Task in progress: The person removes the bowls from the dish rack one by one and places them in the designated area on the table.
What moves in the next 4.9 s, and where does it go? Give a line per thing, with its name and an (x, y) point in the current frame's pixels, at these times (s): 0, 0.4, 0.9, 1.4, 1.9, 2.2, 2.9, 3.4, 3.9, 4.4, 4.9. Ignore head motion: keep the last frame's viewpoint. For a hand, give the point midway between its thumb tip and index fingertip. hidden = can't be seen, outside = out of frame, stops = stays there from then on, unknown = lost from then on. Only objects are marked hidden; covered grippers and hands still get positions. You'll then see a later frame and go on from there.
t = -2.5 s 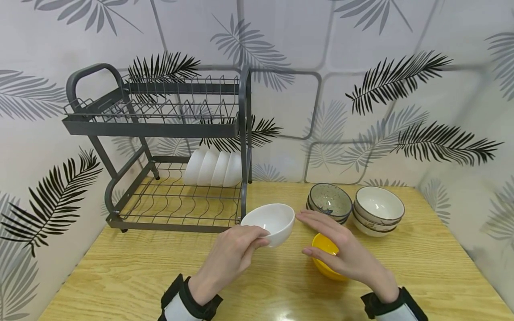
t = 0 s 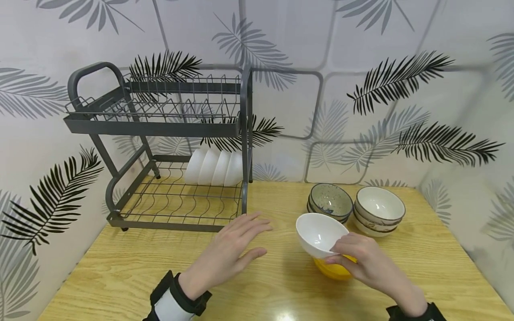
white bowl: (322, 235) (342, 235) (369, 237) (384, 244) (392, 255) (392, 261) (394, 262) stops
left hand: (270, 233) (263, 230) (255, 229) (252, 228) (250, 228) (250, 228) (248, 230) (245, 230) (236, 223) (221, 206) (202, 180)
right hand: (325, 254) (342, 254) (361, 254) (374, 260) (381, 269) (380, 274) (381, 280) (376, 274) (365, 263) (349, 263) (330, 271)

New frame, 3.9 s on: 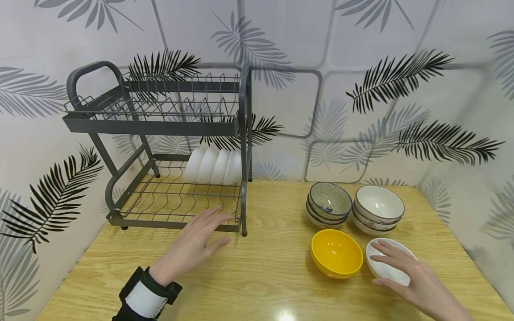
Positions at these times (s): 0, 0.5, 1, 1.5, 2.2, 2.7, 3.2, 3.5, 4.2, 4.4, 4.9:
white bowl: (194, 165) (194, 165) (194, 165) (194, 165) (196, 165) (196, 165) (193, 165) (189, 162) (184, 158) (183, 159) (187, 166)
left hand: (235, 222) (220, 204) (201, 179) (197, 167) (199, 162) (196, 164) (193, 164) (189, 162) (184, 161) (183, 162) (185, 171)
right hand: (364, 262) (348, 262) (329, 269) (319, 272) (313, 275) (312, 274) (313, 274) (314, 274) (319, 270) (321, 267) (325, 255)

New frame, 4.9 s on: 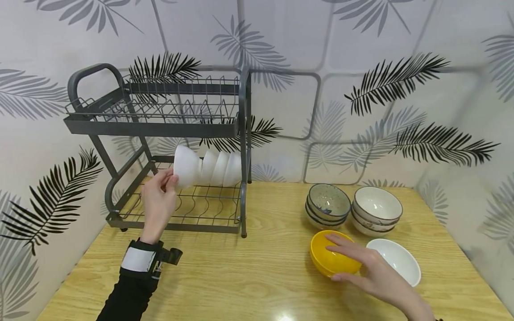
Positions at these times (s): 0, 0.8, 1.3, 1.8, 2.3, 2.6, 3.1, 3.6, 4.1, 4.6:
white bowl: (187, 168) (218, 188) (245, 205) (267, 232) (272, 261) (274, 265) (295, 249) (333, 239) (363, 240) (387, 246)
left hand: (185, 172) (211, 195) (235, 210) (252, 230) (256, 246) (258, 257) (260, 241) stops
right hand: (324, 255) (315, 229) (306, 219) (292, 220) (286, 248) (289, 268) (304, 263) (336, 257) (361, 259) (377, 264)

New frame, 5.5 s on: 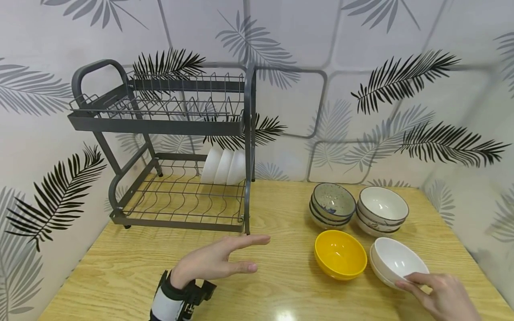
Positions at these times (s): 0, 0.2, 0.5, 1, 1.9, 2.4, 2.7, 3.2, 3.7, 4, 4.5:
right hand: (386, 274) (387, 276) (387, 276) (388, 278) (375, 262) (354, 261) (341, 261) (336, 260) (332, 260) stops

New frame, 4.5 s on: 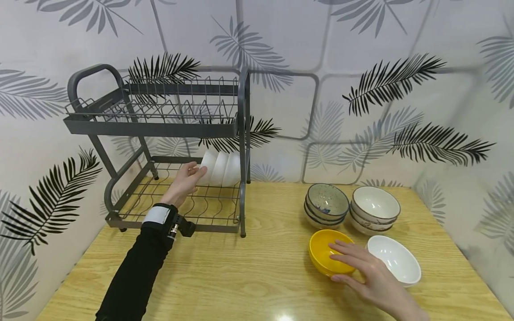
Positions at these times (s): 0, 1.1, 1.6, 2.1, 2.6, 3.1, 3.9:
white bowl: (207, 167) (208, 167) (206, 167) (201, 166) (195, 163) (199, 167) (220, 183)
left hand: (206, 165) (208, 167) (204, 166) (199, 167) (193, 166) (194, 171) (211, 190)
right hand: (326, 260) (326, 260) (326, 261) (325, 261) (325, 260) (323, 254) (310, 235)

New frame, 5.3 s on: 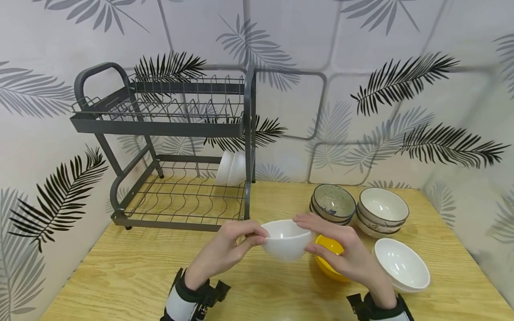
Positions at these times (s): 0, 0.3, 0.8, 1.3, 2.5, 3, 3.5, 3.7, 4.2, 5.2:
white bowl: (287, 240) (287, 247) (300, 234) (361, 217) (400, 248) (398, 253) (400, 256) (401, 255) (402, 257) (406, 257)
left hand: (267, 235) (268, 241) (264, 210) (262, 211) (261, 211) (259, 210) (256, 209) (256, 209) (256, 210) (241, 195)
right hand: (300, 231) (301, 248) (309, 246) (350, 229) (382, 246) (379, 253) (378, 261) (379, 262) (381, 267) (357, 243)

